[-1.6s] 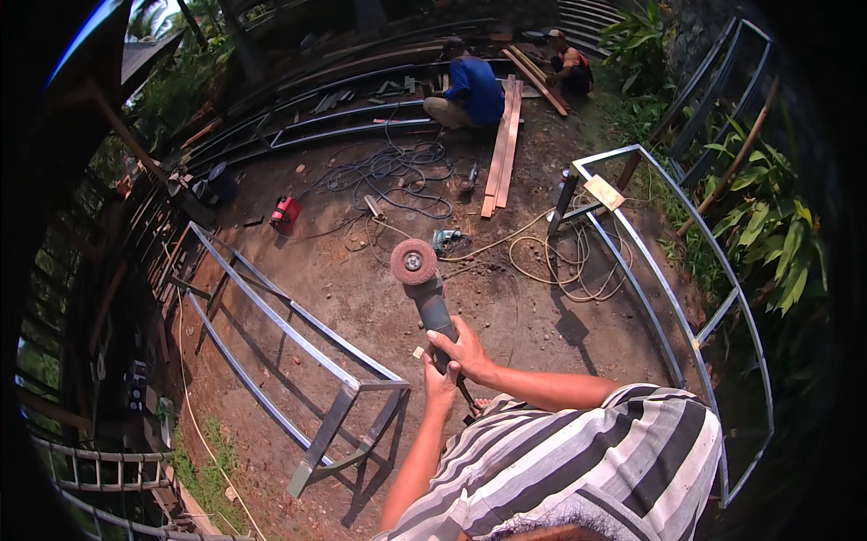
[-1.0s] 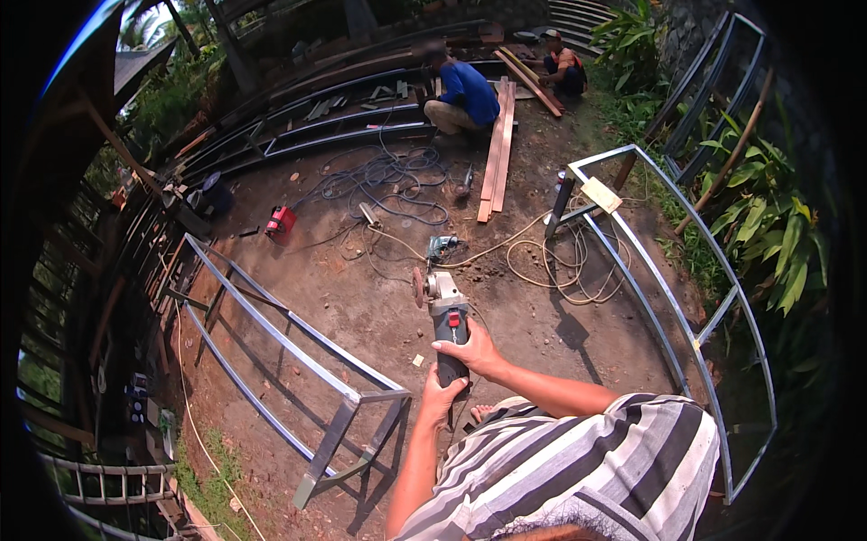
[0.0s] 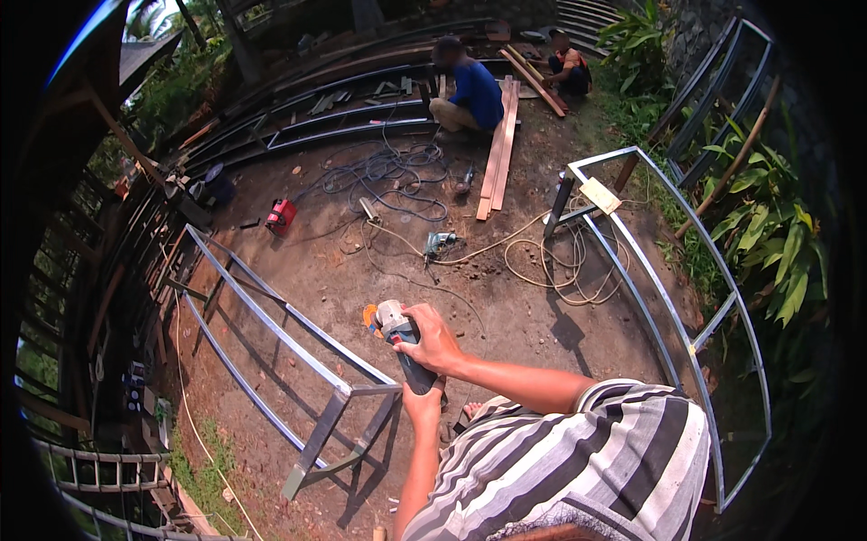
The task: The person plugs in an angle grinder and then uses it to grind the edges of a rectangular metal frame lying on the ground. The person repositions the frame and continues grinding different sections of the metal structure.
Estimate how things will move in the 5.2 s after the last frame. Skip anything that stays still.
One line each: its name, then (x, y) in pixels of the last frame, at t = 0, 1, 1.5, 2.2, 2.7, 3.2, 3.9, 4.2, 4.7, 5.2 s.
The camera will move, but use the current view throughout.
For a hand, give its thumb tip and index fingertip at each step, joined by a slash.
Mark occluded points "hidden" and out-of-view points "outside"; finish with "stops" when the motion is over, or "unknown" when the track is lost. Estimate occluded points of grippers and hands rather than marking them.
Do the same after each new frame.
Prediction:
corded angle grinder: (405, 342) (496, 375) (558, 421) (556, 400) (548, 395) (539, 393) (465, 390) (453, 391) (466, 351) (485, 313)
left hand: (441, 376)/(425, 374) (495, 418)/(487, 411) (534, 457)/(528, 450) (540, 441)/(533, 434) (535, 436)/(529, 429) (532, 436)/(526, 431) (488, 430)/(481, 423) (476, 429)/(469, 421) (485, 392)/(479, 385) (514, 347)/(505, 351)
right hand: (399, 347)/(406, 313) (493, 368)/(515, 349) (557, 415)/(583, 405) (554, 394)/(583, 383) (544, 389)/(575, 375) (536, 390)/(566, 372) (458, 401)/(483, 375) (446, 404)/(469, 376) (461, 358)/(480, 327) (481, 312)/(488, 278)

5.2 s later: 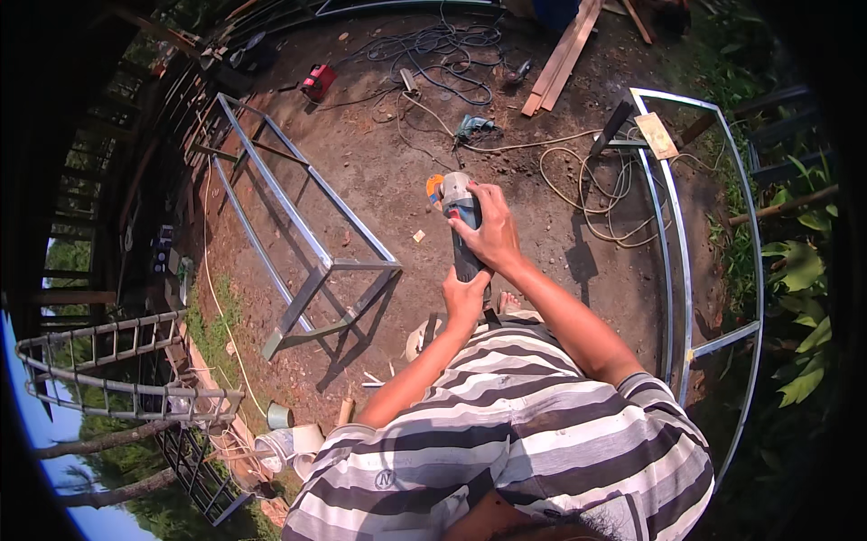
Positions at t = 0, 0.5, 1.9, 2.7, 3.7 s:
corded angle grinder: (463, 223) (405, 254) (359, 268) (357, 256) (349, 260)
left hand: (488, 269)/(479, 270) (454, 271)/(433, 284) (398, 315)/(388, 299) (413, 437)/(417, 435) (450, 414)/(456, 411)
right hand: (456, 222)/(472, 187) (397, 254)/(390, 226) (366, 289)/(372, 282) (366, 273)/(369, 258) (358, 275)/(361, 263)

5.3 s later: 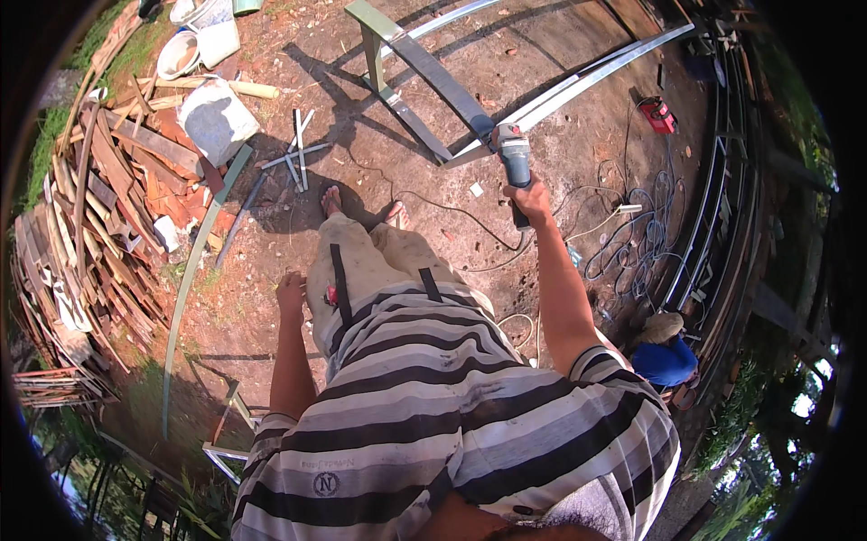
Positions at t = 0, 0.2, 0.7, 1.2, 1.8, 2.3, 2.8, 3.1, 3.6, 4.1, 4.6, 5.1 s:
corded angle grinder: (516, 166) (518, 160) (520, 162) (519, 155) (525, 161) (528, 158) (530, 154) (524, 164) (527, 163) (526, 164) (538, 156) (529, 155)
left hand: (297, 273)/(299, 272) (303, 290)/(304, 288) (322, 344)/(322, 341) (409, 408)/(411, 405) (404, 358)/(402, 352) (420, 364)/(419, 361) (405, 347)/(404, 343) (411, 355)/(409, 351) (421, 354)/(421, 350) (426, 355)/(426, 351) (424, 353)/(424, 350) (416, 346)/(415, 343)
right hand: (507, 188)/(515, 179) (510, 183)/(515, 175) (513, 176)/(517, 173) (510, 175)/(511, 171) (528, 179)/(523, 166) (528, 178)/(526, 165) (537, 179)/(537, 159) (536, 186)/(534, 162) (538, 186)/(537, 161) (538, 188)/(536, 164) (538, 177)/(539, 168) (526, 171)/(523, 165)

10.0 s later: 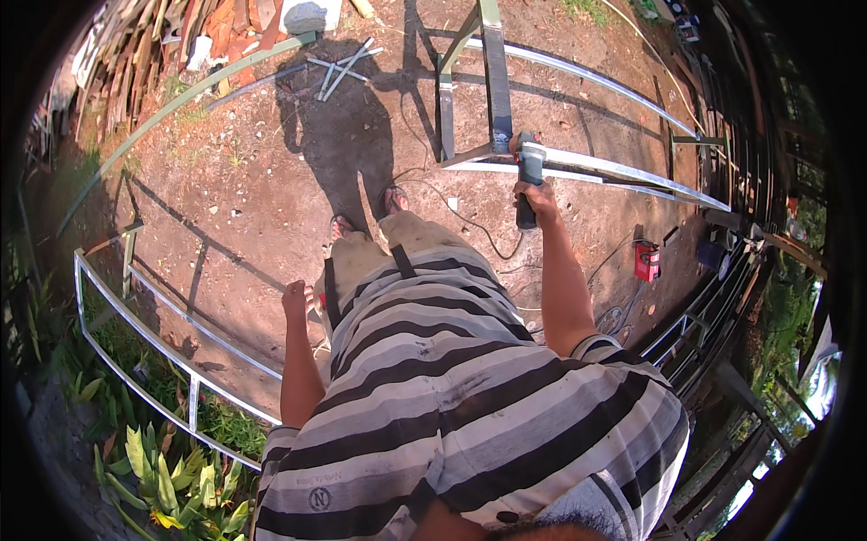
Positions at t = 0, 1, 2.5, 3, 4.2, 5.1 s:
left hand: (302, 280)/(304, 279) (299, 274)/(301, 273) (300, 278)/(302, 277) (302, 285)/(303, 284) (296, 272)/(298, 271) (278, 242)/(279, 242)
right hand: (525, 190)/(519, 186) (523, 190)/(515, 186) (522, 180)/(516, 181) (517, 180)/(514, 183) (503, 188)/(507, 186) (515, 188)/(511, 189)

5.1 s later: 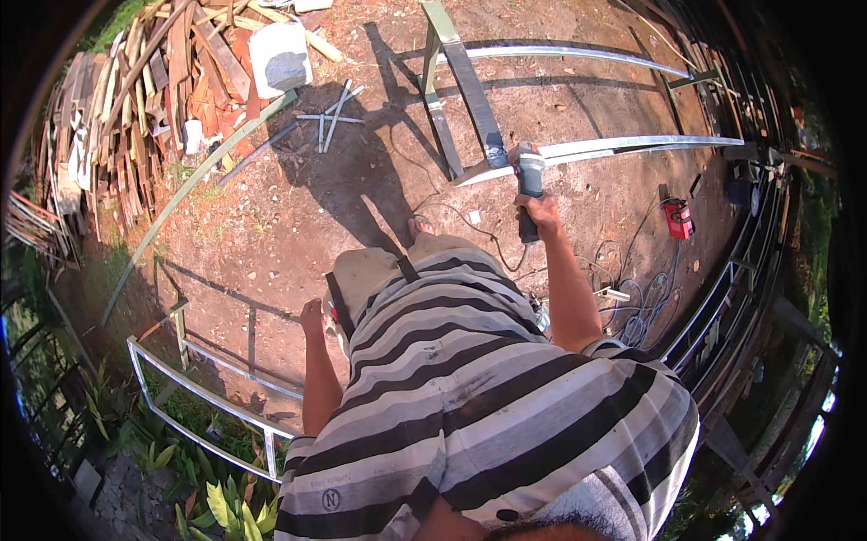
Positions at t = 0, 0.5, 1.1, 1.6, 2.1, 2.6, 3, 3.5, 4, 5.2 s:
corded angle grinder: (530, 184) (507, 187) (498, 189) (476, 133) (456, 73) (459, 79) (453, 74) (457, 71) (455, 71) (464, 68)
left hand: (317, 297)/(318, 297) (287, 275)/(289, 274) (240, 232)/(244, 233) (229, 157)/(232, 160) (247, 90)/(250, 94) (240, 94)/(243, 99) (240, 91)/(242, 97) (240, 107)/(242, 113) (245, 94)/(248, 100) (253, 93)/(255, 99)
right hand: (522, 198)/(519, 198) (494, 197)/(497, 200) (477, 192)/(480, 198) (450, 133)/(461, 141) (435, 75)/(452, 87) (436, 79)/(455, 92) (431, 77)/(446, 88) (436, 77)/(446, 85) (433, 74)/(443, 83) (443, 77)/(447, 83)

